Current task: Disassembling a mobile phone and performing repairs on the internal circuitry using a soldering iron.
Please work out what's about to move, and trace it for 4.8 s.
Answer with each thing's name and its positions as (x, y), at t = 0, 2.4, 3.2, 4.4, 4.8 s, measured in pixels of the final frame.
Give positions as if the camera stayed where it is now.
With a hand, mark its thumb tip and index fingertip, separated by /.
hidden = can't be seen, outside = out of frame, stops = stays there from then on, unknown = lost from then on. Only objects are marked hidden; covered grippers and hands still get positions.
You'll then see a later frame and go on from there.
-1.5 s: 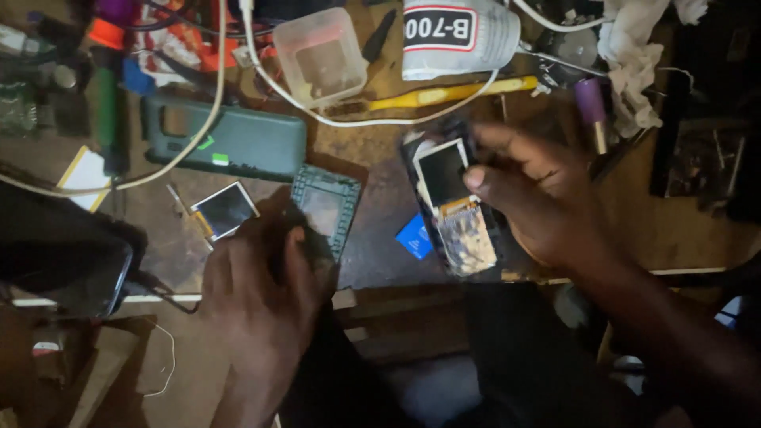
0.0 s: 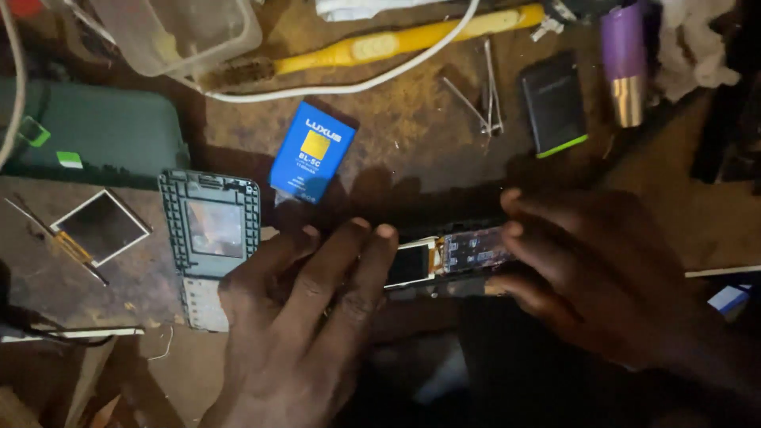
opened black phone with exposed circuit board: (434, 258) (478, 226) stops
soldering iron: hidden (502, 331) (460, 327) (474, 337) (497, 346)
left hand: (364, 299)/(385, 235) outside/(654, 372) (462, 368)/(452, 339) (474, 361)/(457, 311) (504, 375)/(497, 338)
right hand: (492, 288)/(507, 238) outside (636, 230)/(644, 212) (625, 294)/(610, 287) (666, 223)/(649, 222)

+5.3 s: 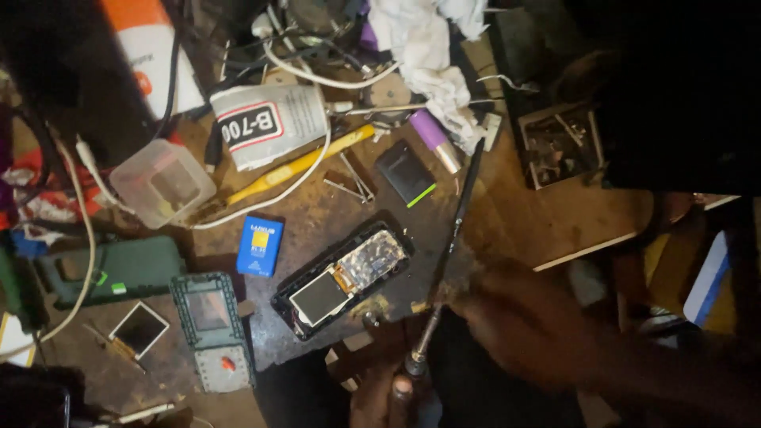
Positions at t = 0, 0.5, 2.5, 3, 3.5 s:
soldering iron: (417, 360) (425, 374) hidden hidden (495, 294)
green-handled screwdriver: (17, 291) (17, 291) (17, 291) (17, 291) (173, 378)
left hand: (398, 383)/(417, 337) (404, 375)/(444, 402) (210, 403)/(220, 380) (36, 326)/(29, 318) (254, 349)/(259, 346)
right hand: (454, 300)/(502, 333) (452, 313)/(485, 350) unknown

